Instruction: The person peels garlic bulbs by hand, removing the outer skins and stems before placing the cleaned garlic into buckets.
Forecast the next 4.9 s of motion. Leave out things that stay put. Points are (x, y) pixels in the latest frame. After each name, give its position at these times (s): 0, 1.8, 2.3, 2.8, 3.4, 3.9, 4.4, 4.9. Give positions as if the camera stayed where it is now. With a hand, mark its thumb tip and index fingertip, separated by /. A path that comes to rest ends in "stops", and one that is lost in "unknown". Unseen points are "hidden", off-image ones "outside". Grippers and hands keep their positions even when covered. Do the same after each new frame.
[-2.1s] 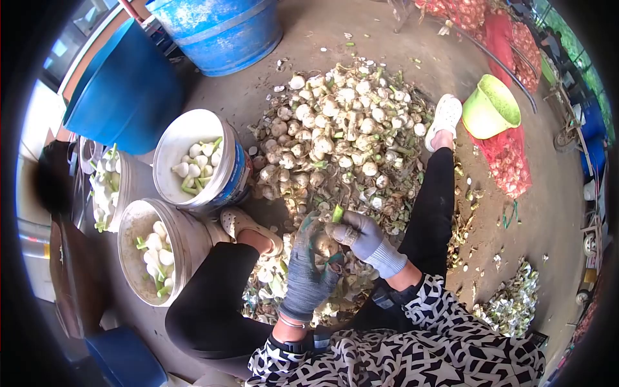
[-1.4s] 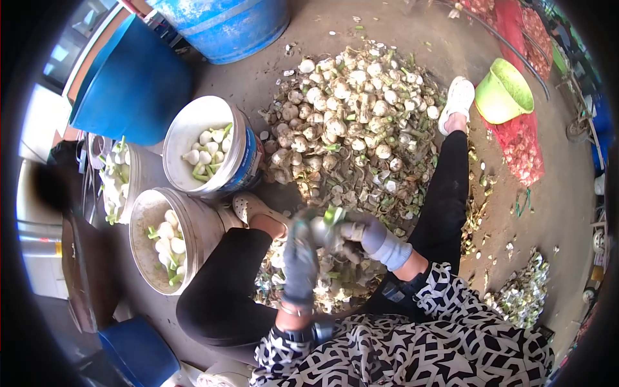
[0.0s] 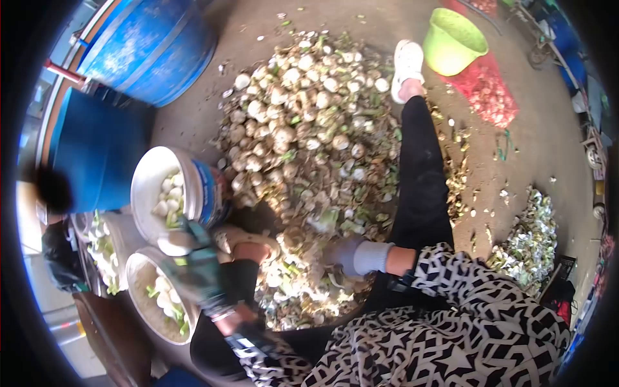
garlic bulb with stem: hidden (299, 261) (261, 284) (234, 279) hidden hidden hidden hidden
garlic bulb with stem: hidden hidden hidden hidden hidden (282, 218) (285, 242) (300, 257)
left hand: (174, 253)/(186, 225) (279, 256)/(290, 241) (224, 272)/(248, 241) (207, 270)/(211, 244) (200, 241)/(217, 222) (291, 225)/(277, 211) (303, 253)/(263, 229) (274, 232)/(279, 225)
right hand: (343, 261)/(328, 254) (301, 243)/(289, 250) (379, 335)/(356, 323) (384, 316)/(366, 337) (298, 186)/(295, 173) (294, 222)/(287, 197) (301, 225)/(300, 223) (320, 239)/(301, 246)

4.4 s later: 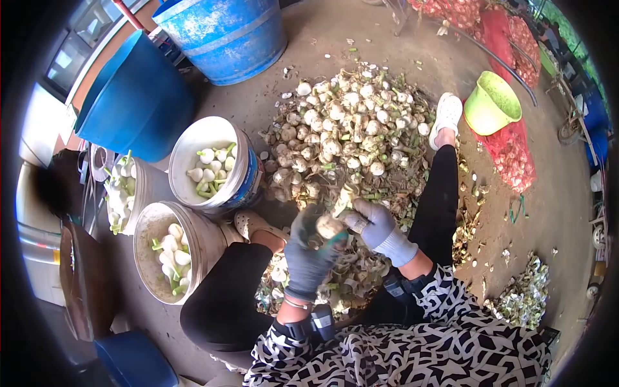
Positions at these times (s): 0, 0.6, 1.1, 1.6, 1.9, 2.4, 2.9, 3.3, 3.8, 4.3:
garlic bulb with stem: (329, 225) (332, 245) (329, 252) (286, 230) (179, 240) hidden hidden hidden hidden hidden
garlic bulb with stem: hidden hidden hidden hidden hidden (351, 195) (335, 230) (329, 253) (307, 261) (232, 238)
left hand: (344, 236)/(314, 208) (312, 220)/(317, 216) (302, 245)/(320, 233) (264, 232)/(280, 213) (182, 247)/(208, 215) (345, 225)/(326, 197) (346, 244)/(317, 210) (323, 247)/(316, 231) (283, 243)/(306, 239) (234, 245)/(239, 226)
right hand: (346, 215)/(343, 215) (359, 230)/(338, 234) (395, 229)/(387, 250) (373, 280)/(374, 274) (374, 191)/(379, 174) (355, 189)/(346, 186) (336, 230)/(342, 215) (352, 240)/(345, 245) (389, 249)/(380, 244) (376, 278)/(379, 273)

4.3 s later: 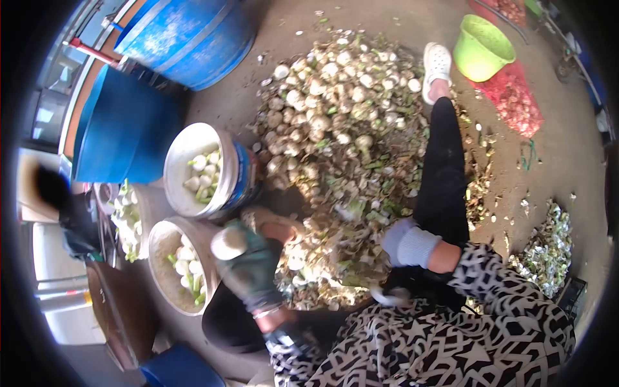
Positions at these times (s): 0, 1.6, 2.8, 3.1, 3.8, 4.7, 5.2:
garlic bulb with stem: (364, 142) (331, 242) (272, 242) (173, 267) hidden hidden hidden
garlic bulb with stem: hidden hidden hidden hidden (310, 209) (318, 254) (319, 258)
left hand: (232, 250)/(234, 229) (295, 224)/(311, 218) (256, 244)/(275, 215) (180, 273)/(186, 241) (327, 221)/(297, 203) (340, 251)/(319, 228) (320, 257)/(312, 239)
right hand: (386, 255)/(390, 248) (354, 238)/(346, 241) (290, 259)/(294, 264) (359, 237)/(362, 234) (313, 208)/(307, 202) (338, 245)/(327, 245) (354, 230)/(352, 242)

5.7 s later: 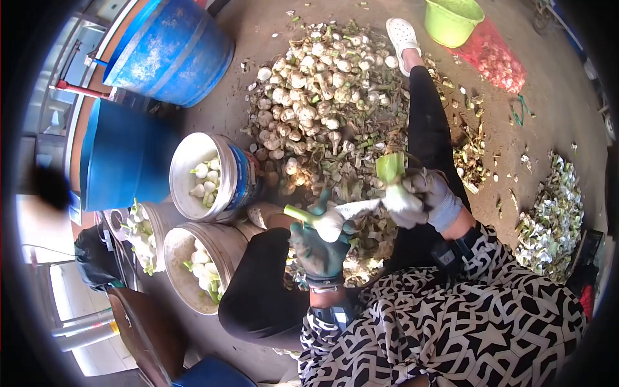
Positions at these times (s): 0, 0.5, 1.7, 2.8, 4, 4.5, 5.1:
garlic bulb with stem: (329, 226) (284, 240) hidden hidden hidden hidden hidden
garlic bulb with stem: hidden hidden (301, 195) (307, 228) hidden hidden hidden
garlic bulb with stem: hidden hidden hidden hidden hidden (310, 172) (301, 200)
garlic outer skin: (397, 192) (475, 211) hidden hidden hidden hidden hidden
left hand: (301, 226)/(321, 210) (262, 232)/(267, 215) (314, 205)/(279, 189) (287, 217)/(301, 217) (223, 188)/(235, 175) (319, 175)/(296, 162) (297, 192)/(294, 184)
right hand: (413, 180)/(400, 197) (486, 211)/(462, 204) (307, 189)/(311, 191) (343, 201)/(341, 211) (348, 163)/(339, 150) (317, 167)/(314, 164) (308, 188)/(311, 196)

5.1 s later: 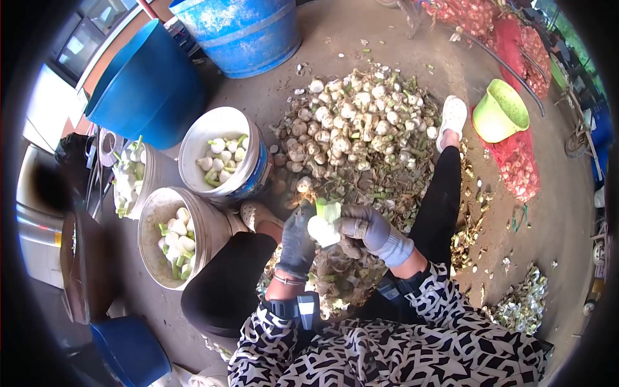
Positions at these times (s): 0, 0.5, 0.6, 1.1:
garlic bulb with stem: (322, 228) (309, 231) (297, 229) (202, 158)
left hand: (319, 218)/(317, 208) (294, 218)/(306, 211) (275, 211)/(299, 200) (197, 174)/(224, 165)
right hand: (340, 223)/(339, 230) (359, 220)/(345, 221) (380, 224)/(368, 227) (343, 226)/(347, 219)

